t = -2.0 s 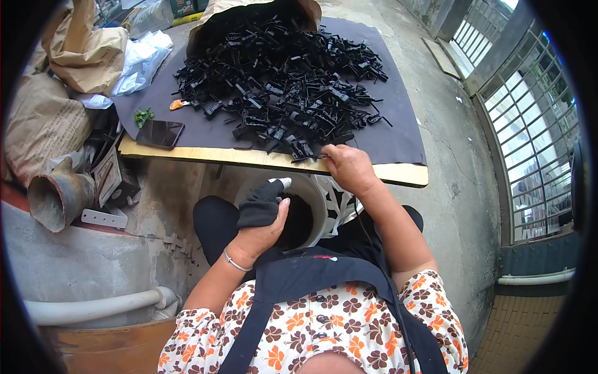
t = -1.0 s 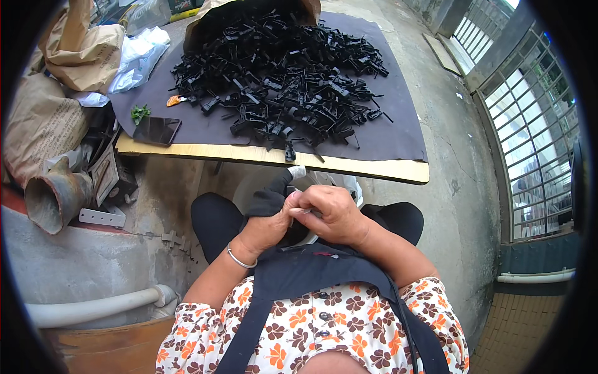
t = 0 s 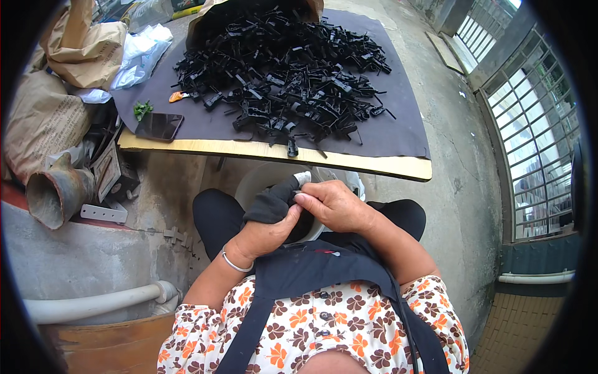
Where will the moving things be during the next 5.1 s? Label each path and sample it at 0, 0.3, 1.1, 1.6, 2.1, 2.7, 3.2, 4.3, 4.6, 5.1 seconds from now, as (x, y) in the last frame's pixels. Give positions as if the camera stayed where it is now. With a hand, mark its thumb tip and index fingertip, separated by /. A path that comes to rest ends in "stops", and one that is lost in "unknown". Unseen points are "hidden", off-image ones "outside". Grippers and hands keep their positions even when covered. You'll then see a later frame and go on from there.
small thin metal trimming blade: (300, 193) (303, 194) (310, 199) hidden hidden hidden hidden (336, 161) (332, 165) (308, 197)
black plastic clip with stems: (292, 197) (294, 198) (297, 202) (292, 200) (298, 198) (305, 203) (297, 198) (296, 205) hidden hidden
black plastic clip with stems: hidden hidden hidden hidden hidden hidden hidden (331, 141) (329, 147) (296, 188)
left hand: (298, 205)/(301, 179) (298, 205)/(300, 177) (297, 210)/(307, 192) (292, 211)/(299, 199) (293, 208)/(295, 179) (303, 215)/(299, 184) (292, 203)/(299, 183) (289, 185)/(293, 177) (293, 183)/(301, 168) (302, 195)/(305, 179)
right hand: (298, 198)/(309, 205) (297, 196)/(306, 206) (304, 206)/(313, 204) (301, 202)/(309, 209) (301, 201)/(306, 192) (306, 207)/(305, 200) (300, 203)/(309, 211) (335, 161)/(338, 158) (337, 169)/(343, 168) (302, 199)/(307, 191)

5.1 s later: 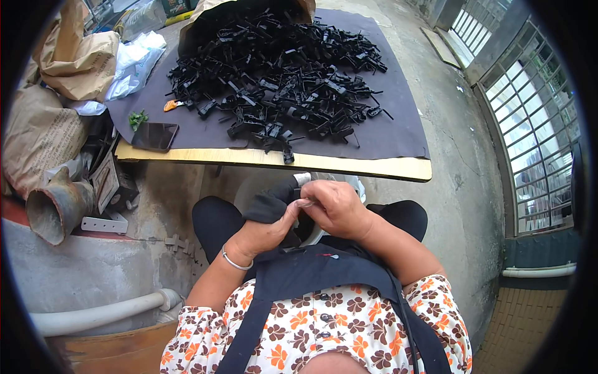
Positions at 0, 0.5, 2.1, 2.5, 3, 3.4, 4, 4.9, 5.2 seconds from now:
small thin metal trimming blade: (306, 203) (297, 193) hidden hidden (303, 187) (314, 156) (307, 167) (294, 187) (298, 192)
black plastic clip with stems: (288, 155) (288, 155) (288, 155) (288, 155) (288, 155) (304, 147) (297, 198) (287, 194) (287, 194)
left hand: (300, 201)/(303, 184) (293, 209)/(296, 182) (287, 208)/(292, 191) (279, 200)/(281, 183) (270, 196)/(273, 179) (267, 189)/(270, 174) (295, 207)/(302, 187) (291, 200)/(293, 176) (291, 200)/(292, 177)
right hand: (300, 205)/(305, 197) (296, 201)/(308, 206) (290, 203)/(293, 210) (289, 206)/(292, 213) (297, 203)/(307, 189) (302, 155)/(315, 150) (298, 203)/(305, 203) (292, 194)/(304, 200) (293, 196)/(300, 204)

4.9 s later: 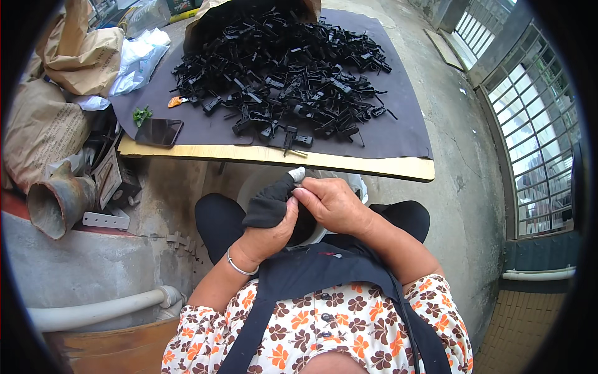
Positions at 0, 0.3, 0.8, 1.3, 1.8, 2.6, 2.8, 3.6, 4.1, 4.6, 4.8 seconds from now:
small thin metal trimming blade: (298, 185) (302, 190) (307, 196) (311, 196) (308, 179) (304, 154) (306, 161) (300, 192) (302, 196) (305, 201) (307, 195)
black plastic clip with stems: (290, 137) (290, 137) (290, 137) (290, 137) (290, 137) (290, 137) (289, 140) (290, 191) (284, 188) (278, 184) (286, 189)
left hand: (295, 197)/(298, 174) (295, 198)/(296, 175) (286, 193)/(285, 168) (298, 207)/(304, 190) (295, 209)/(302, 193) (284, 195)/(282, 174) (276, 185)/(280, 172) (294, 201)/(296, 177) (293, 205)/(297, 185) (284, 192)/(287, 174) (286, 195)/(289, 177)
right hand: (296, 192)/(307, 198) (297, 194)/(304, 202) (305, 205)/(303, 198) (301, 203)/(309, 198) (296, 203)/(305, 205) (304, 160)/(314, 160) (304, 164)/(307, 161) (298, 197)/(308, 199) (291, 198)/(296, 204) (301, 207)/(299, 198) (301, 201)/(302, 196)

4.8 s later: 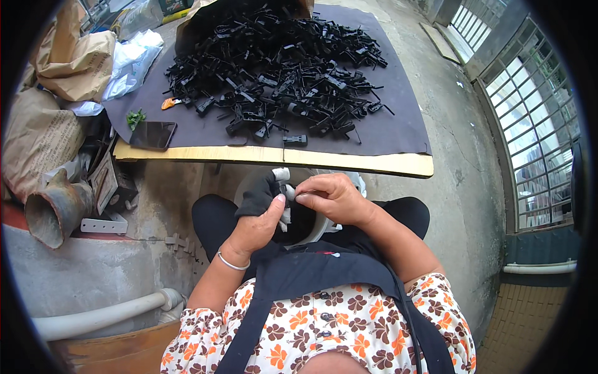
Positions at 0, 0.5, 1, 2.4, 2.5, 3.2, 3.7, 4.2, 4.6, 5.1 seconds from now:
small thin metal trimming blade: (304, 194) hidden hidden (296, 188) (294, 187) (302, 192) (306, 196) (305, 194) (317, 183) (330, 171)
black plastic clip with stems: (295, 140) (295, 140) (295, 140) (288, 191) (287, 192) (280, 186) (275, 182) (291, 196) stops
left hand: (283, 196)/(285, 177) (287, 202)/(292, 192) (280, 194)/(287, 187) (294, 197)/(296, 178) (293, 196)/(295, 178) (292, 196)/(294, 177) (282, 189)/(283, 170) (293, 205)/(297, 190) (293, 203)/(295, 186) (296, 203)/(300, 188)
right hand: (298, 200)/(299, 195) (292, 197)/(301, 203) (280, 187)/(287, 198) (294, 194)/(305, 198) (294, 194)/(305, 199) (293, 193)/(295, 201) (303, 199)/(302, 191) (297, 200)/(306, 201) (296, 196)/(303, 210) (300, 192)/(305, 203)

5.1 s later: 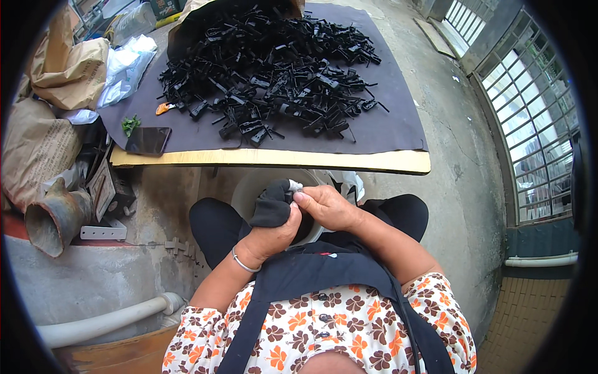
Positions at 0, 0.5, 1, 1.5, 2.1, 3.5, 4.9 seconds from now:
small thin metal trimming blade: (325, 171) (337, 159) (307, 185) (295, 188) (304, 199) (351, 128) (307, 184)
black plastic clip with stems: (338, 127) (322, 148) (295, 197) (285, 192) (273, 186) hidden hidden
left hand: (292, 204)/(295, 190) (296, 192)/(291, 167) (298, 208)/(301, 182) (293, 200)/(294, 177) (282, 193)/(282, 176) (280, 198)/(280, 181) (302, 201)/(305, 183)
right hand: (295, 193)/(300, 204) (334, 164)/(338, 173) (296, 190)/(311, 189) (293, 193)/(302, 201) (302, 205)/(301, 199) (338, 132)/(347, 132) (297, 187)/(310, 189)

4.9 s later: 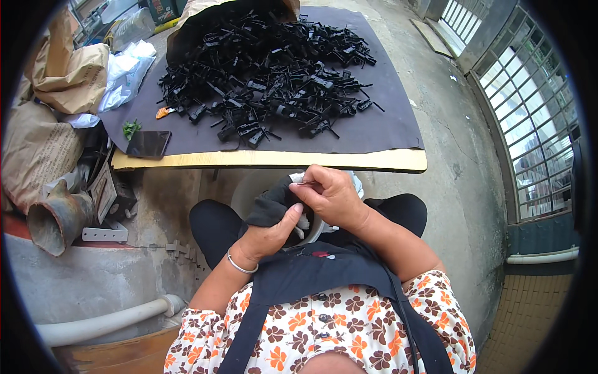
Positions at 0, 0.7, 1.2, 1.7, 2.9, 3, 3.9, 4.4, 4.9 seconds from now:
small thin metal trimming blade: (305, 183) (305, 191) (305, 196) (302, 196) (307, 185) (305, 190) (305, 184) (310, 186) (315, 188)
black plastic clip with stems: (293, 196) (284, 190) (277, 185) (287, 194) hidden hidden hidden hidden hidden
black plastic clip with stems: (319, 126) (319, 126) (319, 126) (319, 126) (303, 169) (303, 170) (298, 188) (293, 187) (288, 186)
left hand: (299, 200)/(303, 182) (293, 199)/(296, 180) (284, 193)/(286, 178) (288, 201)/(293, 186) (299, 175)/(292, 151) (298, 175)/(293, 151) (302, 197)/(302, 176) (300, 196)/(303, 175) (289, 190)/(290, 171)
right hand: (294, 187)/(308, 188) (295, 194)/(301, 204) (304, 200)/(302, 194) (295, 201)/(304, 200) (303, 195)/(308, 198) (301, 198)/(306, 199) (301, 193)/(308, 194) (298, 192)/(304, 198) (310, 191)/(309, 186)

